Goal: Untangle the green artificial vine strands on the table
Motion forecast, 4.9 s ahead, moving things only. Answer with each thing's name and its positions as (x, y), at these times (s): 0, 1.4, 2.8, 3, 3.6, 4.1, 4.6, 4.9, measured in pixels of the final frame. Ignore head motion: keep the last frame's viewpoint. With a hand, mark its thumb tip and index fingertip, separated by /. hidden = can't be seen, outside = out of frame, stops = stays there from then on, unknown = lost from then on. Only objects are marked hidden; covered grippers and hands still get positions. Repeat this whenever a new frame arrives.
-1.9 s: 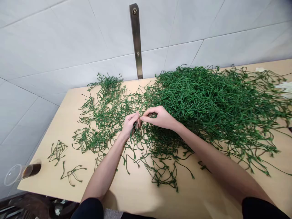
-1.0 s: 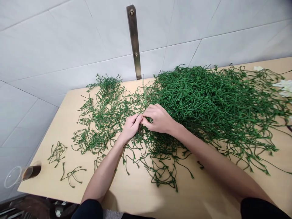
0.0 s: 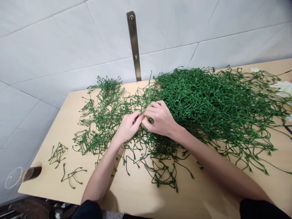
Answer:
green artificial vine sprig: (146, 108) (141, 109) (133, 104) (140, 102) (137, 107) (141, 109) (145, 108) (146, 108)
left hand: (143, 115)/(137, 123) (143, 113)/(138, 123) (134, 106)/(140, 115) (140, 109)/(144, 116) (142, 112)/(137, 114) (141, 111)/(139, 118) (141, 113)/(139, 119) (142, 114)/(140, 121)
right hand: (144, 116)/(146, 121) (144, 116)/(147, 120) (136, 122)/(138, 122) (137, 120)/(138, 125) (141, 113)/(141, 119) (141, 112)/(142, 118) (143, 115)/(145, 121) (145, 116)/(145, 120)

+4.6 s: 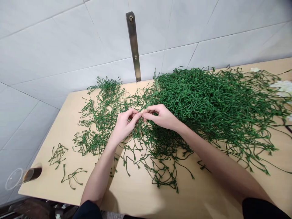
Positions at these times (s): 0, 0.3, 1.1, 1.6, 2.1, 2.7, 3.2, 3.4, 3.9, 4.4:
green artificial vine sprig: (145, 108) (146, 108) (150, 109) (147, 112) (138, 118) (139, 118) (139, 117) (139, 118) (140, 118) (141, 120)
left hand: (141, 114)/(139, 119) (142, 114)/(140, 121) (146, 117)/(142, 127) (144, 117)/(141, 128) (140, 112)/(134, 124) (140, 112)/(131, 125) (139, 112)/(131, 124) (139, 112)/(133, 125) (141, 113)/(135, 126) (141, 117)/(138, 130)
right hand: (143, 115)/(145, 121) (144, 117)/(144, 120) (147, 117)/(148, 124) (145, 121)/(149, 125) (139, 121)/(140, 120) (139, 124)/(140, 117) (138, 120)/(137, 117) (139, 119)/(140, 118) (140, 119)/(143, 121) (142, 121)/(143, 126)

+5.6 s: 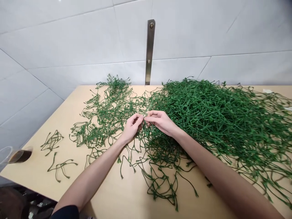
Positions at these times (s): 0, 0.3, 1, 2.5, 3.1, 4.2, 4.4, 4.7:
left hand: (146, 116)/(144, 121) (146, 117)/(144, 122) (147, 117)/(143, 122) (143, 113)/(139, 123) (143, 113)/(141, 125) (150, 120)/(145, 131) stops
right hand: (144, 119)/(147, 120) (144, 118)/(146, 120) (145, 120)/(148, 123) (149, 123)/(149, 122) (143, 118)/(144, 120) (147, 123)/(148, 129) stops

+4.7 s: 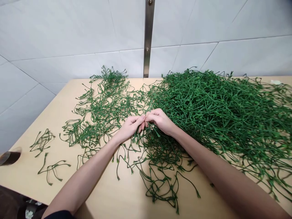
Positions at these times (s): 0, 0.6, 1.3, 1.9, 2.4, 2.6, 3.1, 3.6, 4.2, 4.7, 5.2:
green artificial vine sprig: (147, 114) (148, 114) (138, 118) (141, 114) (140, 118) (140, 119) (144, 120) (142, 120) (147, 121) (150, 125) hidden
left hand: (147, 115)/(143, 130) (150, 120)/(145, 132) (139, 110)/(141, 121) (139, 110)/(145, 111) (145, 114)/(148, 121) (145, 114)/(149, 119) (147, 115)/(142, 122) (143, 113)/(141, 123) (151, 119)/(146, 126) (154, 127)/(147, 134) (154, 128)/(143, 137)
right hand: (145, 119)/(147, 127) (148, 120)/(151, 126) (138, 124)/(146, 123) (146, 106)/(144, 113) (141, 117)/(143, 120) (140, 117)/(145, 122) (145, 118)/(147, 123) (147, 122)/(145, 124) (142, 114)/(145, 115) (144, 109)/(149, 111) (143, 103)/(146, 106)

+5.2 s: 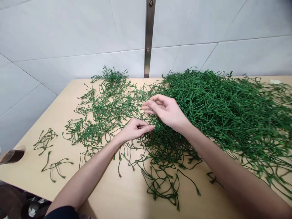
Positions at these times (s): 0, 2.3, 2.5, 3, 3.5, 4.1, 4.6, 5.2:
bunch of green vine strands: hidden (26, 80) (1, 68) (116, 92) (128, 106) (123, 109) (137, 110) (142, 106)
left hand: (155, 127)/(144, 136) (4, 71)/outside unknown

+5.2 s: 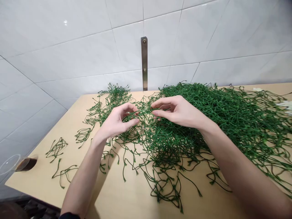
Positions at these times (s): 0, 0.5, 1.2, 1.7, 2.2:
left hand: (140, 120)/(138, 114) (142, 114)/(141, 116) (144, 119)/(142, 119) (142, 115)/(143, 114) (143, 117)/(144, 116)
right hand: (152, 113)/(149, 111) (151, 117)/(149, 113) (152, 113)/(151, 112) (154, 114)/(144, 115) (146, 119)/(150, 120)

